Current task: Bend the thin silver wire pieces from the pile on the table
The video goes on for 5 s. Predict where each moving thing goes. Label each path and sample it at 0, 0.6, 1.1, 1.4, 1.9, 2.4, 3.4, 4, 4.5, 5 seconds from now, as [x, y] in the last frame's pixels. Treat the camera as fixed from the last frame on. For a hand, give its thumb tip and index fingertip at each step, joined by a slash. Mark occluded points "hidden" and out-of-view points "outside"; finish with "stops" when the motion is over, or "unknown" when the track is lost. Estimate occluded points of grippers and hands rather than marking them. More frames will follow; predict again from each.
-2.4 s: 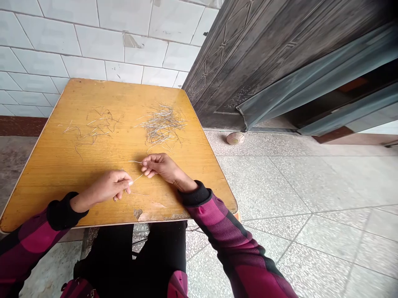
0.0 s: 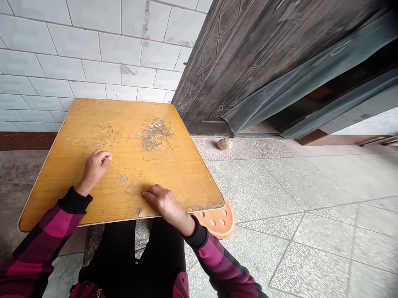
thin bent silver wire: [133, 184] [132, 183] [149, 149] hidden hidden hidden hidden hidden hidden hidden
thin bent silver wire: hidden hidden hidden hidden hidden hidden [98, 143] [106, 148] [125, 172] [148, 178]
left hand: [109, 157]/[111, 158] [107, 155]/[109, 157] [98, 151]/[100, 151] [97, 150]/[100, 151] [85, 146]/[87, 146] unknown
right hand: [146, 197]/[143, 196] [145, 193]/[145, 196] [156, 145]/[155, 149] [158, 139]/[157, 143] [151, 155]/[149, 155] [152, 157]/[147, 154] [151, 159]/[147, 156] [107, 162]/[108, 147] [117, 163]/[120, 167] [139, 172]/[135, 174]

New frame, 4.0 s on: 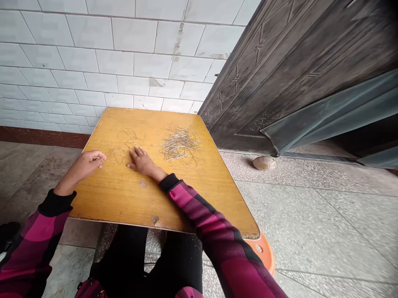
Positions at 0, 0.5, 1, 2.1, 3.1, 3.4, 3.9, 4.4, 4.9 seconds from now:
thin bent silver wire: [129, 151] [146, 177] [168, 187] [183, 200] [158, 177] [158, 177] [156, 183] [151, 190] [148, 193]
left hand: [101, 160]/[105, 161] [145, 192]/[150, 194] [146, 172]/[145, 179] [159, 181]/[156, 186] [157, 176]/[156, 177] [155, 174]/[156, 175] [152, 172]/[153, 171] [157, 175]/[155, 176] [157, 179]/[156, 179]
right hand: [128, 165]/[131, 151] [140, 167]/[141, 172] [159, 179]/[155, 180] [159, 182]/[158, 184] [160, 182]/[158, 181] [161, 182]/[159, 180] [163, 196]/[157, 185] [155, 213]/[148, 200] [148, 210]/[146, 211]

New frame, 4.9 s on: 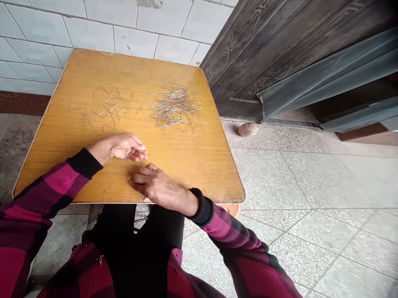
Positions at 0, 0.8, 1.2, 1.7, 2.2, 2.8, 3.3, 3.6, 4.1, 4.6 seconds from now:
thin bent silver wire: [135, 168] [137, 168] [140, 172] [140, 170] [140, 170] [140, 170] [144, 162] [144, 163] [140, 165] [141, 164]
left hand: [146, 152]/[145, 152] [144, 148]/[145, 147] [132, 184]/[142, 175] [129, 190]/[141, 181] [130, 191]/[141, 183] [131, 191]/[140, 183] [132, 193]/[140, 183] [133, 191]/[138, 184] [132, 173]/[139, 161] [139, 147]/[137, 153]
right hand: [136, 187]/[133, 187] [144, 183]/[137, 181] [146, 180]/[140, 178] [153, 182]/[146, 178] [155, 185]/[147, 179] [151, 152]/[148, 149] [149, 149]/[143, 148] [147, 152]/[140, 149] stops

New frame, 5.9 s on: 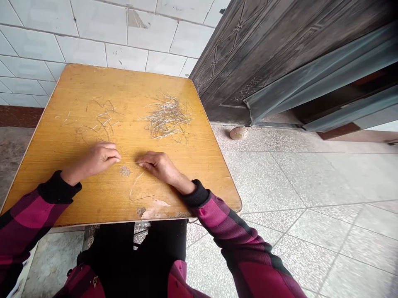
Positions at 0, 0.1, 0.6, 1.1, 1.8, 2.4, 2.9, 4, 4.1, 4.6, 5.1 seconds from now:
thin bent silver wire: [136, 179] [136, 178] [133, 174] [140, 164] [141, 164] [142, 163] [136, 158] [132, 159] [132, 157] [131, 158] [136, 160]
left hand: [121, 157]/[120, 163] [120, 154]/[120, 157] [125, 156]/[125, 160] [134, 167]/[133, 171] [137, 170]/[135, 174] [138, 169]/[134, 177] [129, 164]/[128, 171] [130, 162]/[129, 168] [130, 161]/[129, 168] [125, 159]/[125, 159] [136, 177]/[136, 156]
right hand: [139, 164]/[136, 165] [139, 164]/[136, 164] [139, 164]/[138, 160] [146, 156]/[147, 150] [149, 154]/[147, 150] [149, 151]/[148, 152] [146, 151]/[143, 155] [140, 176]/[141, 178] [140, 176]/[142, 178] [145, 176]/[145, 179] [145, 175]/[144, 179]

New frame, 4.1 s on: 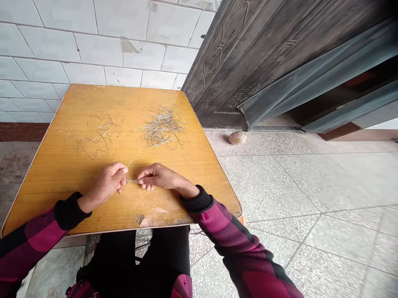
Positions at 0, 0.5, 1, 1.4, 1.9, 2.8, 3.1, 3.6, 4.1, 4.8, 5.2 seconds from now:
thin bent silver wire: [129, 166] [129, 167] [134, 168] [134, 168] [132, 169] [133, 161] [142, 155] [137, 153] [135, 155] [141, 159] [140, 165]
left hand: [128, 169]/[127, 176] [123, 168]/[124, 167] [134, 185]/[134, 164] [135, 186]/[135, 165] [130, 182]/[130, 161] [121, 157]/[122, 157] [122, 159]/[127, 167] [122, 165]/[124, 161] [117, 160]/[121, 157] [130, 175]/[129, 172] [130, 181]/[133, 174]
right hand: [138, 183]/[139, 185] [142, 183]/[143, 186] [143, 183]/[142, 186] [146, 175]/[144, 178] [139, 159]/[138, 156] [140, 150]/[141, 151] [149, 149]/[150, 149] [150, 151]/[153, 151] [150, 153]/[149, 152] [147, 150]/[149, 150] [146, 154]/[146, 154]

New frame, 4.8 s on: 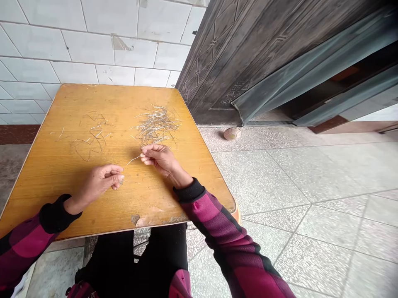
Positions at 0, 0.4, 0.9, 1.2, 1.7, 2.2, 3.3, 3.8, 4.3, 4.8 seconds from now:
thin bent silver wire: [134, 159] [134, 165] [131, 179] [127, 187] [128, 186] [131, 179] [127, 184] [128, 182] [124, 189] [127, 187]
left hand: [124, 176]/[123, 172] [124, 182]/[127, 174] [121, 170]/[120, 165] [120, 171]/[122, 174] [117, 170]/[119, 167] [127, 183]/[128, 164] [128, 201]/[130, 176] [128, 204]/[130, 174] [127, 192]/[126, 178] [128, 191]/[119, 200]
right hand: [140, 150]/[142, 150] [139, 154]/[140, 154] [133, 169]/[131, 168] [132, 176]/[125, 173] [130, 173]/[127, 169] [137, 161]/[138, 167] [128, 175]/[136, 169] [134, 166]/[139, 166] [140, 202]/[138, 202] [142, 194]/[141, 196]

